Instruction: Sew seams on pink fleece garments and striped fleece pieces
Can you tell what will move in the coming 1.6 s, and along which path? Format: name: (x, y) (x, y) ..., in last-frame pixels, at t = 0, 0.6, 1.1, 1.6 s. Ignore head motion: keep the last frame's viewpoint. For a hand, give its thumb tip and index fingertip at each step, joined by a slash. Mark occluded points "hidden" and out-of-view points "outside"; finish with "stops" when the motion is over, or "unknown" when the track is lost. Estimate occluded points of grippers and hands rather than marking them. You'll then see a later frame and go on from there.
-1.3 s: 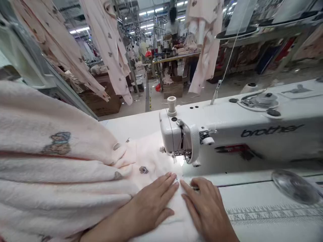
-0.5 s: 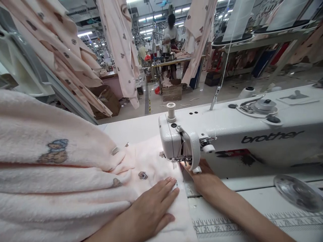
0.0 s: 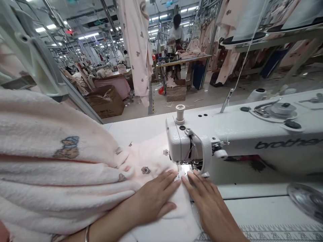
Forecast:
small white printed label: (179, 176) (177, 171) (176, 168) (175, 166)
left hand: (174, 207)/(181, 181) (172, 199)/(179, 177) (172, 192)/(177, 173) (172, 186)/(177, 169)

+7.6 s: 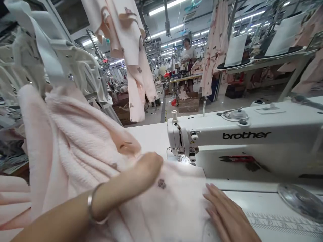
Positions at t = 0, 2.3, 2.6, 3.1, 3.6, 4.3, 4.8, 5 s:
pink fleece garment with bear print: (108, 168) (101, 148) (101, 148) (101, 148) (101, 148) (119, 153) (124, 151) (124, 151)
small white printed label: hidden (175, 181) (177, 176) (179, 179) (180, 179) (168, 167) (180, 170) (179, 169)
left hand: (152, 164)/(156, 167) (173, 185)/(177, 194) (178, 175)/(174, 179) (180, 174)/(176, 178) (180, 175)/(177, 178) (168, 163)/(168, 165) (178, 166)/(177, 169) (178, 166)/(177, 169)
right hand: (211, 214)/(205, 197) (180, 180)/(178, 182) (178, 173)/(182, 183) (182, 174)/(184, 185) (184, 174)/(186, 186) (182, 195)/(176, 188) (185, 178)/(186, 173) (186, 180)/(184, 171)

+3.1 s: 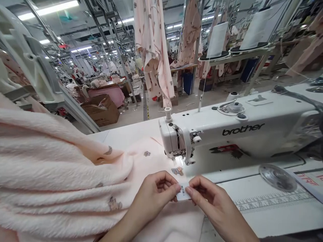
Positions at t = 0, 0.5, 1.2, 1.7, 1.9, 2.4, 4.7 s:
pink fleece garment with bear print: (86, 178) (86, 178) (97, 174) (104, 171) (104, 171) (104, 171) (99, 172)
small white printed label: (183, 192) (184, 191) (164, 173) (176, 173) (176, 173) (177, 172) (175, 169)
left hand: (184, 186)/(179, 191) (184, 185)/(180, 189) (163, 169)/(163, 172) (174, 169)/(173, 173) (174, 170)/(173, 173) (174, 169)/(173, 173) (172, 198)/(175, 176)
right hand: (187, 186)/(190, 197) (188, 184)/(191, 196) (184, 203)/(176, 196) (185, 183)/(184, 177) (186, 184)/(181, 174) (185, 184)/(180, 174) (189, 165)/(180, 161)

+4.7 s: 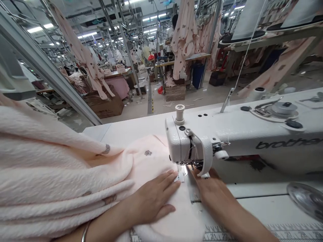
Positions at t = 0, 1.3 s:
left hand: (174, 211)/(179, 184) (172, 200)/(178, 178)
right hand: (197, 174)/(185, 167) (198, 190)/(182, 174)

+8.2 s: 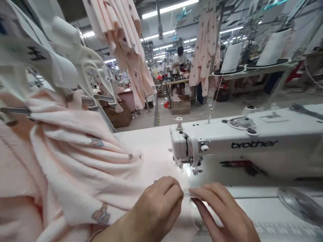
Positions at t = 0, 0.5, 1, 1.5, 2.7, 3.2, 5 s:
pink fleece garment with bear print: (93, 168) (93, 168) (93, 168) (101, 168) (111, 170) (110, 170) (112, 168)
small white printed label: (187, 194) (180, 194) (184, 198) (179, 171) (185, 181) (185, 182) (183, 176)
left hand: (178, 197)/(186, 203) (181, 192)/(173, 197) (185, 194)/(179, 199) (178, 175)/(178, 177) (182, 179)/(181, 184) (177, 182)/(179, 177) (177, 198)/(183, 181)
right hand: (201, 204)/(192, 191) (190, 193)/(186, 187) (187, 193)/(191, 209) (189, 215)/(183, 205) (191, 198)/(189, 185) (190, 198)/(189, 186) (198, 174)/(190, 166)

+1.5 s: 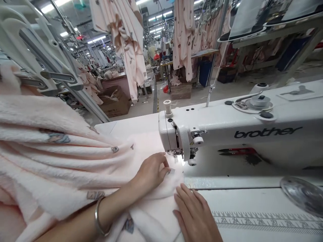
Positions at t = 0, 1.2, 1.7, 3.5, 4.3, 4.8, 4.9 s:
pink fleece garment with bear print: (81, 165) (95, 165) (94, 166) (97, 163) stops
small white printed label: (170, 163) (177, 173) (176, 173) (175, 167) (173, 162) stops
left hand: (169, 168)/(168, 170) (174, 170)/(173, 175) (168, 173)/(170, 168) (167, 190)/(175, 173) (166, 185)/(173, 169) stops
right hand: (178, 208)/(173, 198) (182, 191)/(181, 177) (181, 191)/(180, 178) (191, 164)/(183, 156) (189, 180)/(176, 167) stops

